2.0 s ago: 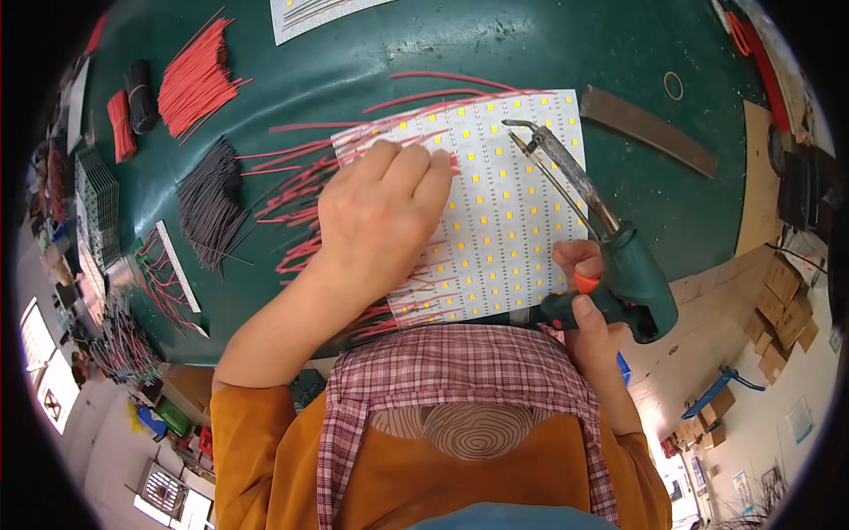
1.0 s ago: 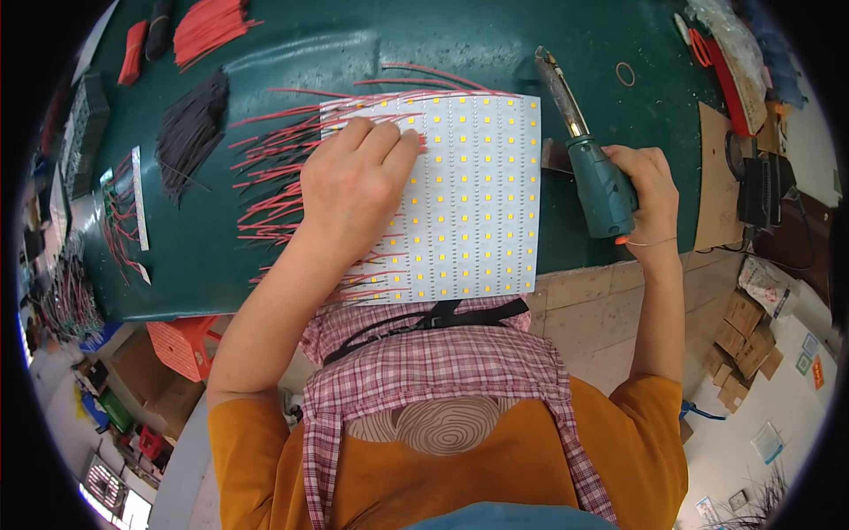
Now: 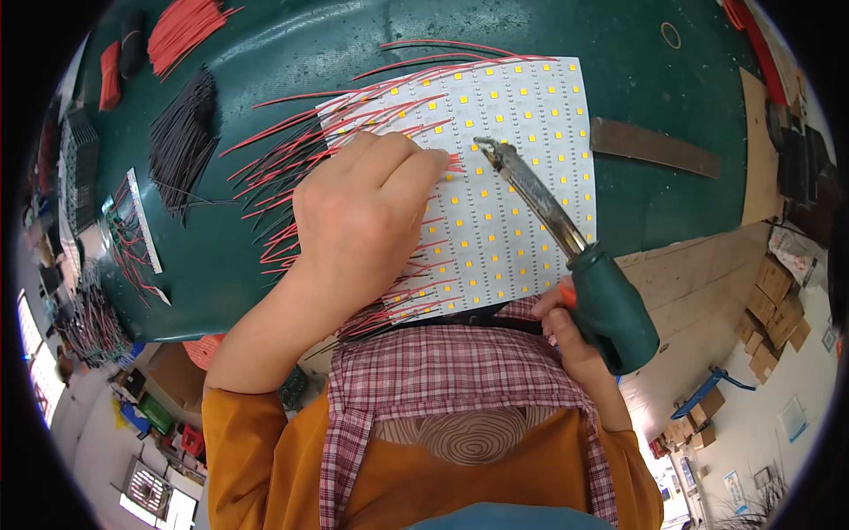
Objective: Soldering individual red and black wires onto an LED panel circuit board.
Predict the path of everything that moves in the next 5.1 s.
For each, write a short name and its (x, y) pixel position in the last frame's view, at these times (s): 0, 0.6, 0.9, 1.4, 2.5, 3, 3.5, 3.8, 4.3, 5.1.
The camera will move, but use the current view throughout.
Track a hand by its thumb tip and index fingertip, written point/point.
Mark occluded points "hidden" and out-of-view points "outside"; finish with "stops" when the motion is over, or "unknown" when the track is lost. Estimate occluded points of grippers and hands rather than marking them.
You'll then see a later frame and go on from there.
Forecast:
green soldering gun: (589, 265) (574, 270) (566, 271) (634, 105) (599, 253) (577, 272) (567, 277) (591, 272) (577, 288) (585, 287)
white LED panel with wires: (471, 188) (468, 167) stops
flat metal bar: (657, 146) (657, 146) (657, 146) (655, 141) (646, 171) stops
small bunch of red wires: (450, 163) (451, 150) (452, 149) (445, 142) (443, 180) (447, 165) (449, 164) (446, 161) (457, 184) (458, 179)
left hand: (418, 183)/(435, 163) (422, 182)/(438, 148) (422, 173)/(442, 148) (420, 165)/(434, 140) (399, 208)/(424, 171) (417, 196)/(435, 158) (417, 186)/(437, 158) (417, 186)/(432, 162) (422, 201)/(444, 180) (433, 200)/(446, 175)
right hand: (543, 310)/(546, 280) (537, 308)/(538, 302) (536, 306)/(538, 304) (645, 161)/(662, 121) (555, 314)/(557, 268) (534, 312)/(535, 286) (540, 306)/(539, 301) (539, 313)/(542, 306) (531, 320)/(538, 313) (537, 326)/(539, 306)

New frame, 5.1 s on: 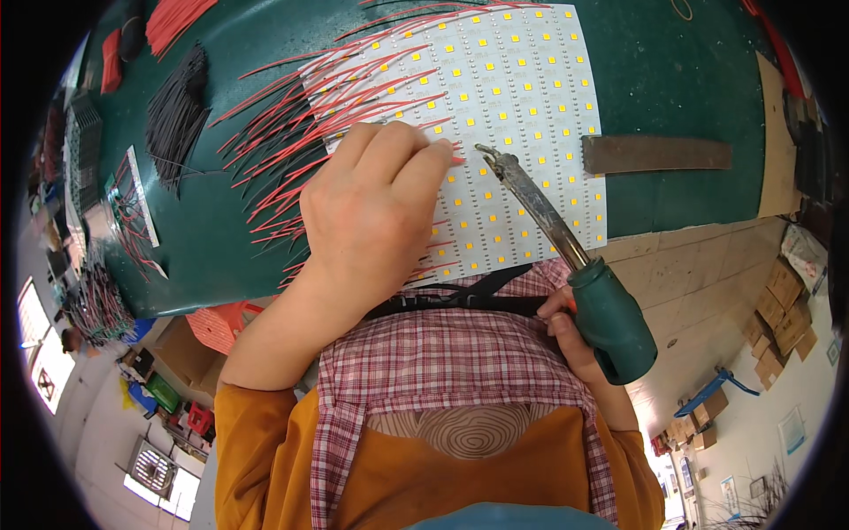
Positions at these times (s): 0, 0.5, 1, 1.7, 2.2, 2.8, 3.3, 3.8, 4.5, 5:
green soldering gun: (590, 277) (579, 285) (594, 286) (578, 297) (578, 296) (579, 307) (577, 308) (584, 318) (576, 316) (604, 254)
small bunch of red wires: (454, 155) (458, 178) (459, 178) (454, 191) (453, 189) (463, 206) (460, 207) (464, 232) (470, 220) hidden
left hand: (428, 177)/(441, 150) (420, 194)/(445, 168) (433, 194)/(444, 169) (419, 213)/(443, 190) (421, 207)/(444, 189) (429, 225)/(453, 211) (438, 226)/(450, 209) (436, 249)/(455, 226) (442, 245)/(465, 222) (467, 256)/(462, 245)
right hand: (538, 315)/(541, 294) (536, 318)/(538, 304) (544, 317)/(544, 313) (533, 326)/(541, 314) (532, 331)/(540, 313) (534, 336)/(541, 322) (536, 338)/(543, 327) (540, 344)/(548, 330) (547, 339)/(556, 321) (570, 301)/(575, 279)

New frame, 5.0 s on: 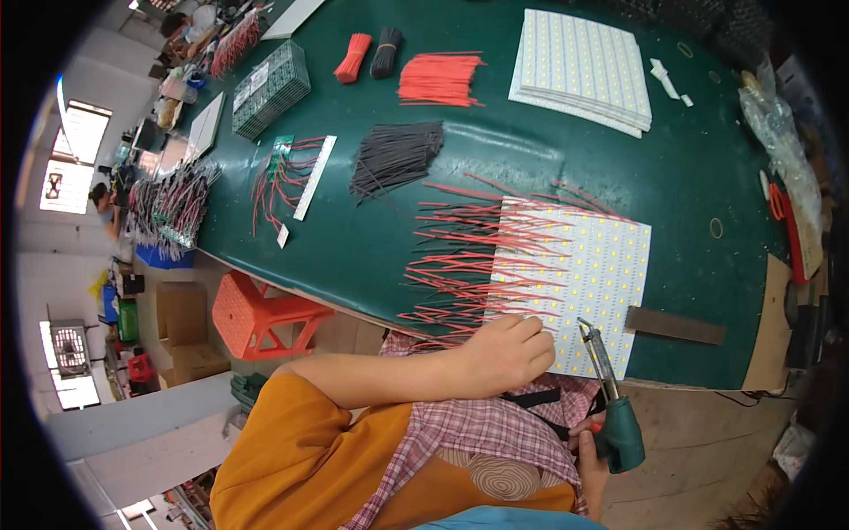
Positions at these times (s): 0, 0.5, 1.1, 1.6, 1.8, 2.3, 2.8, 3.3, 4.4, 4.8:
green soldering gun: (617, 404) (620, 411) (626, 412) (632, 399) (635, 399) (650, 369) (654, 361) (677, 360) (608, 408) (623, 403)
small bunch of red wires: hidden hidden hidden hidden hidden (353, 246) (348, 243) (576, 262) (576, 271) (575, 271)
left hand: (534, 367)/(535, 358) (447, 64)/(456, 53) (440, 46)/(430, 45) (346, 237)/(341, 238) (350, 249)/(348, 248) (341, 237)/(341, 224) (331, 225)/(338, 212) (544, 248)/(569, 239) (550, 279)/(566, 264) (549, 278)/(562, 264)
right hand: (581, 433)/(590, 419) (573, 439)/(584, 427) (579, 436)/(591, 419) (588, 424)/(598, 402) (591, 427)/(601, 404) (607, 399)/(608, 387) (606, 399)/(618, 372) (617, 397)/(627, 377) (576, 428)/(578, 424) (561, 435)/(580, 414)

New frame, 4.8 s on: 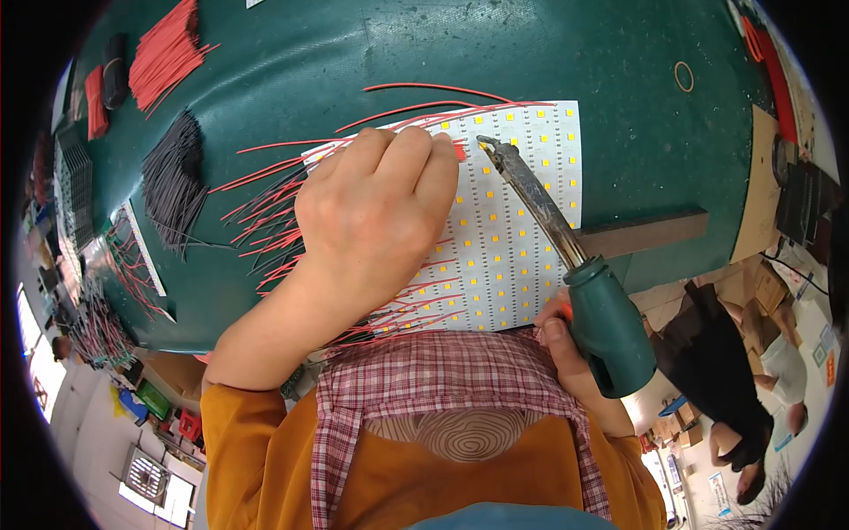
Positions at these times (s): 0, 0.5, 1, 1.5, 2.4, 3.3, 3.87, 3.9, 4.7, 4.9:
green soldering gun: (589, 276) (577, 291) (572, 291) (587, 283) (568, 293) (578, 291) (564, 294) stops
small bunch of red wires: (458, 151) (461, 169) (464, 169) (465, 164) (467, 180) (472, 201) (471, 190) (471, 190) (464, 197) (466, 196)
left hand: (423, 177)/(432, 152) (430, 194)/(445, 163) (431, 185)/(452, 160) (432, 186)/(446, 162) (432, 202)/(455, 177) (438, 224)/(459, 191) (440, 217)/(460, 189) (440, 217)/(460, 188) (434, 222)/(450, 194) (436, 218)/(452, 193)
right hand: (527, 331)/(541, 301) (528, 329)/(543, 309) (539, 324)/(543, 317) (531, 332)/(543, 306) (541, 323)/(540, 320) (524, 332)/(532, 312) (536, 320)/(537, 306) (536, 319)/(537, 305) (526, 322)/(532, 312) (526, 321)/(532, 315)

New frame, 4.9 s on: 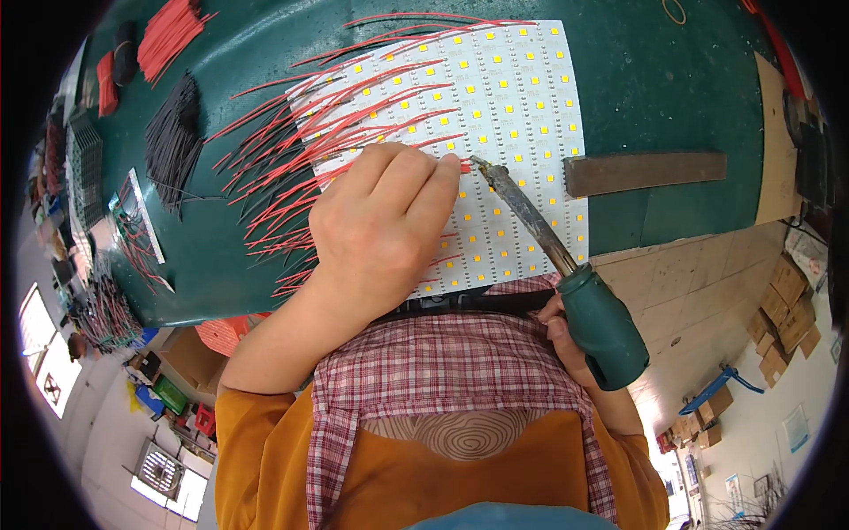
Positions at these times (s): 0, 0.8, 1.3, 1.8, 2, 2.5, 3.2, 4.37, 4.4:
green soldering gun: (580, 281) (582, 290) (574, 295) (587, 293) (583, 305) (575, 307) (585, 309) (581, 312) (579, 315)
small bunch of red wires: (463, 166) (457, 196) (458, 185) (458, 180) (457, 205) (465, 202) (455, 215) (454, 218) (453, 222)
left hand: (433, 192)/(448, 162) (426, 212)/(442, 178) (429, 212)/(446, 185) (422, 206)/(438, 183) (426, 218)/(441, 194) (438, 227)/(452, 202) (431, 232)/(447, 210) (429, 237)/(445, 216) (429, 241)/(445, 221)
right hand: (540, 313)/(547, 307) (534, 330)/(537, 312) (531, 323)/(545, 310) (535, 334)/(540, 314) (532, 339)/(540, 320) (538, 332)/(549, 318) (534, 343)/(541, 328) (538, 341)/(547, 331) (538, 341)/(547, 333)

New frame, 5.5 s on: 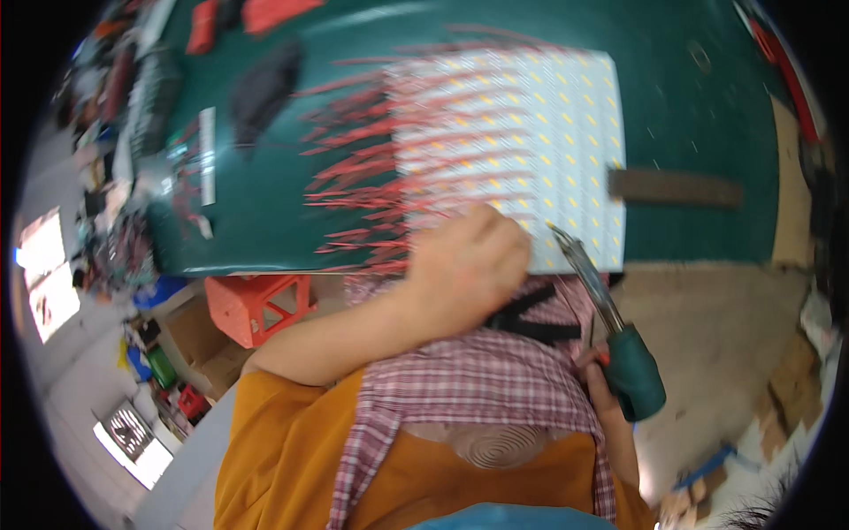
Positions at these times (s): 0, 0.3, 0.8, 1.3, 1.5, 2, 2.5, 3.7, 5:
green soldering gun: (624, 339) (635, 314) (641, 315) (633, 320) (635, 319) (612, 332) (613, 352) (619, 342) (636, 272)
small bunch of red wires: hidden hidden hidden hidden hidden (504, 221) (527, 258) (526, 254) (553, 130)
left hand: (505, 263)/(523, 241) (431, 118)/(438, 96) outside outside outside (468, 225)/(499, 200) (503, 268)/(518, 248) (511, 280)/(527, 259) (522, 142)/(544, 128)
right hand: (576, 363)/(579, 354) (596, 350)/(598, 339) (591, 353)/(597, 340) (585, 354)/(595, 336) (583, 354)/(591, 335) (568, 360)/(578, 341) (570, 378)/(577, 361) (579, 367)/(581, 351) (580, 319)/(596, 297)

